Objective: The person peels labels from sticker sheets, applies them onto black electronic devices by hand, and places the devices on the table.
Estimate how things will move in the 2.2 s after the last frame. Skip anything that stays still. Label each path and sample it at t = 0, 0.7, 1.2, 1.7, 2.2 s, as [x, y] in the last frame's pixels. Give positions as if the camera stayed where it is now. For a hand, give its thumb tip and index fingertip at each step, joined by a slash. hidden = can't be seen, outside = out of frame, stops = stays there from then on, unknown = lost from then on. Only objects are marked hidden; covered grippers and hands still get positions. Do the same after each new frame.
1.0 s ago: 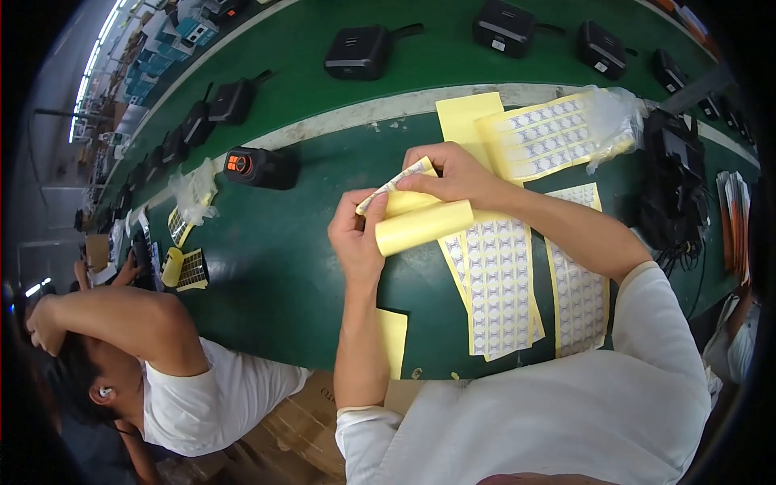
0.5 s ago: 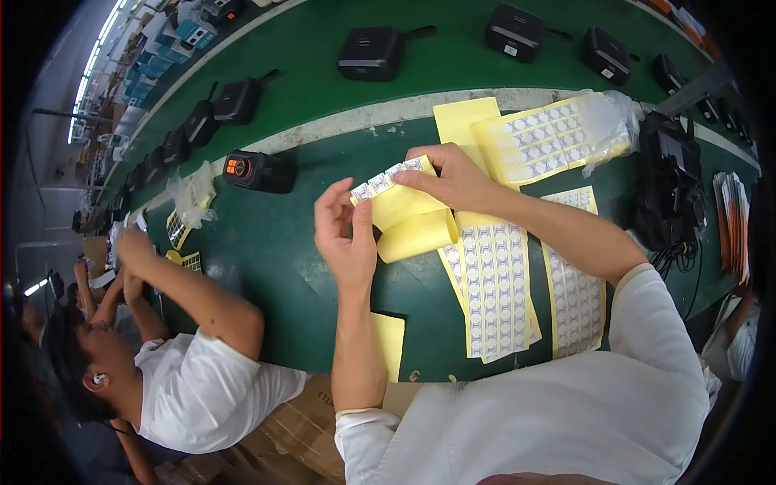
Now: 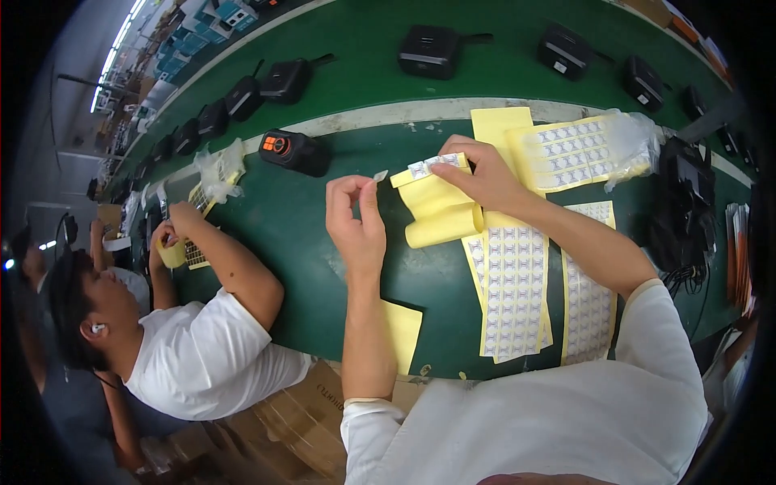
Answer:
curled yellow sticker sheet: [438, 201] [431, 184] stops
black boxy electronic device: [429, 52] [439, 49] [409, 65] [381, 155] [378, 159]
left hand: [370, 183]/[367, 183] [368, 179]/[371, 177] [373, 185]/[378, 182] [384, 188]/[387, 187] [387, 184]/[380, 188]
right hand: [434, 172]/[441, 172] [457, 67]/[455, 19] [438, 76]/[433, 36] [415, 164]/[404, 109] [416, 174]/[402, 111]

